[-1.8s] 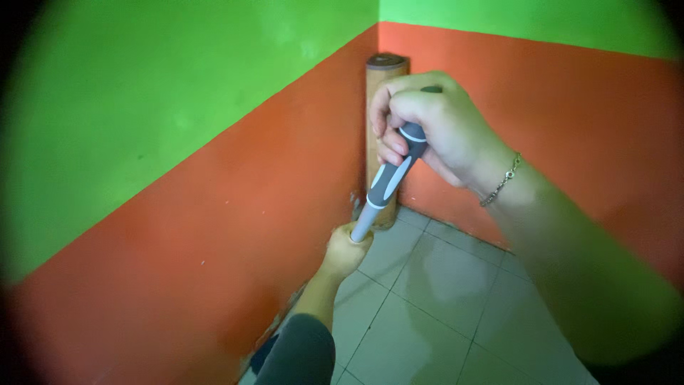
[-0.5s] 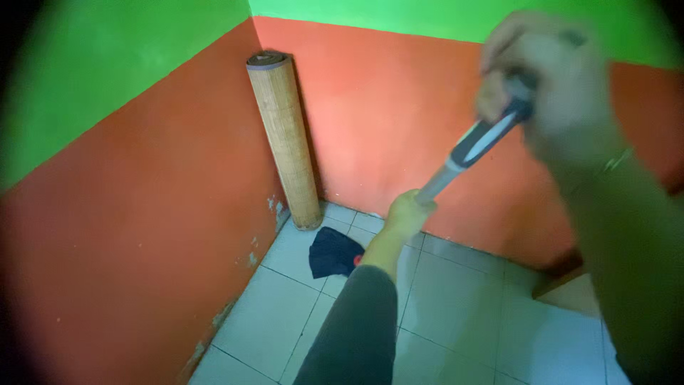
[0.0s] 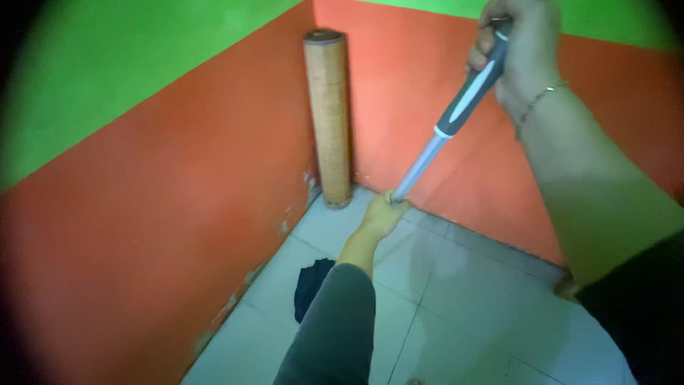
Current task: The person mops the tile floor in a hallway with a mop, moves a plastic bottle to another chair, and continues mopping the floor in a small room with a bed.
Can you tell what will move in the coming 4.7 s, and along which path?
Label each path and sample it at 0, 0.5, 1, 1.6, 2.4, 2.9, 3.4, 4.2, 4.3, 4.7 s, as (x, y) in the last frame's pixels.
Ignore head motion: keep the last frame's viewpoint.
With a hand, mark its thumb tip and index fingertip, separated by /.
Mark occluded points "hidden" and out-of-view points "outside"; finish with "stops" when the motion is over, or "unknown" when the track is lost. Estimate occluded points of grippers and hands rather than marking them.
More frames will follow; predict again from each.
gray-handled mop with dark head: (399, 195) (312, 230) (233, 299) (201, 367) (356, 184) (384, 173) (469, 156) (312, 225) (289, 237) (169, 349)
left hand: (409, 204)/(404, 201) (325, 238)/(319, 237) (249, 306)/(244, 300) (219, 362)/(208, 363) (357, 196)/(358, 196) (446, 176)/(442, 174) (475, 176)/(465, 176) (334, 233)/(329, 229) (312, 245)/(308, 241) (203, 345)/(197, 345)
right hand: (497, 10)/(493, 25) (361, 69)/(361, 78) (269, 190)/(268, 199) (215, 287)/(209, 303) (382, 87)/(374, 106) (437, 100)/(426, 111) outside (372, 28)/(366, 49) (338, 49)/(336, 65) (193, 222)/(187, 232)

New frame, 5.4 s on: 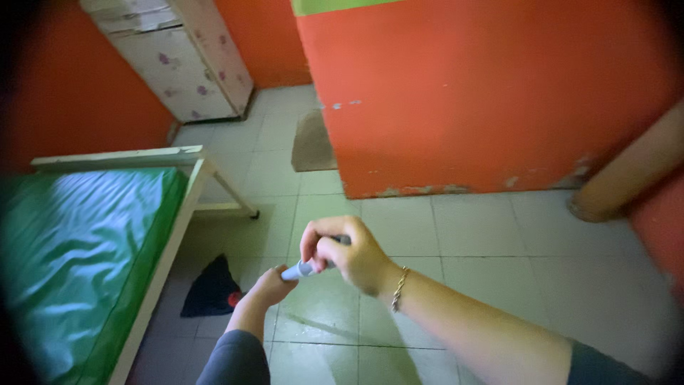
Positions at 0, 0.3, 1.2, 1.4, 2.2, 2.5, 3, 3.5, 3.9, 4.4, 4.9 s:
gray-handled mop with dark head: (290, 275) (350, 256) outside outside (668, 286) (516, 239) (391, 241) (321, 283) (358, 271) (547, 294) outside
left hand: (297, 284)/(290, 277) (348, 267)/(346, 262) (647, 275)/(658, 266) outside (663, 302)/(653, 287) (516, 252)/(502, 246) (390, 253)/(384, 249) (322, 288)/(312, 283) (361, 273)/(352, 272) (520, 293)/(517, 289) outside
right hand: (324, 254)/(314, 263) (403, 219)/(390, 230) outside outside outside outside (532, 173)/(519, 177) (402, 265)/(388, 272) (447, 222)/(429, 230) outside unknown

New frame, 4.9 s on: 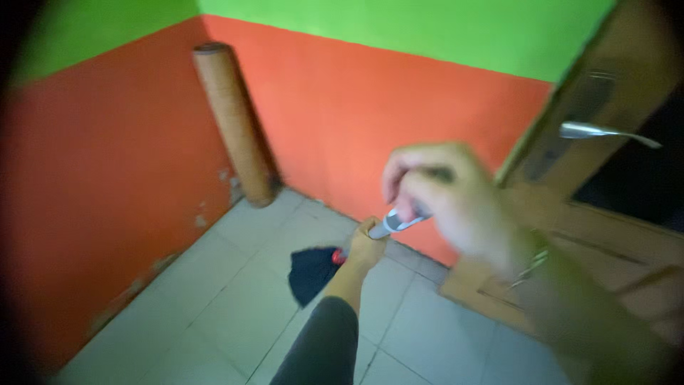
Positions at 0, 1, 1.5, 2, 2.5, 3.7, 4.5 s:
gray-handled mop with dark head: (378, 231) (422, 222) (342, 250) outside outside (371, 271) (448, 204)
left hand: (388, 233)/(385, 232) (435, 233)/(424, 231) (359, 257)/(352, 256) outside outside (367, 268)/(376, 265) (455, 218)/(445, 208)
right hand: (403, 189)/(396, 200) (562, 34)/(535, 56) (426, 84)/(415, 100) (180, 266)/(175, 279) outside (448, 179)/(416, 206) (595, 12)/(566, 41)

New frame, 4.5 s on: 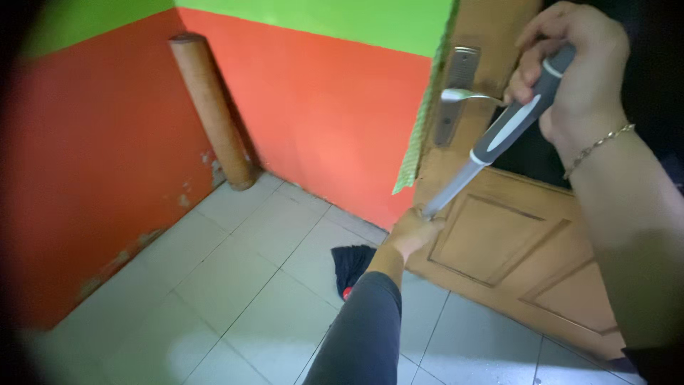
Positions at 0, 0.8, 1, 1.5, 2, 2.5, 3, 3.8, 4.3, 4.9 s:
gray-handled mop with dark head: (432, 210) (223, 372) outside outside outside (290, 381) (396, 246) (359, 295) outside outside
left hand: (442, 222)/(433, 213) (247, 366)/(242, 365) outside outside outside (314, 345)/(310, 340) (401, 244)/(393, 237) (362, 299)/(355, 299) outside outside
right hand: (556, 21)/(532, 49) (276, 223)/(269, 231) (152, 340)/(144, 355) outside outside (286, 361)/outside (421, 161)/(401, 176) (436, 123)/(427, 135) outside outside

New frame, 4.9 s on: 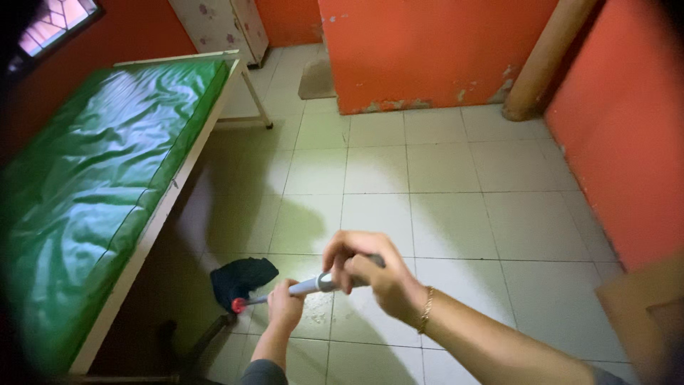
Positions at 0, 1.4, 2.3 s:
gray-handled mop with dark head: (298, 289) outside (492, 303)
left hand: (303, 291)/(298, 287) outside (463, 306)/(456, 301)
right hand: (353, 269)/(332, 273) outside outside

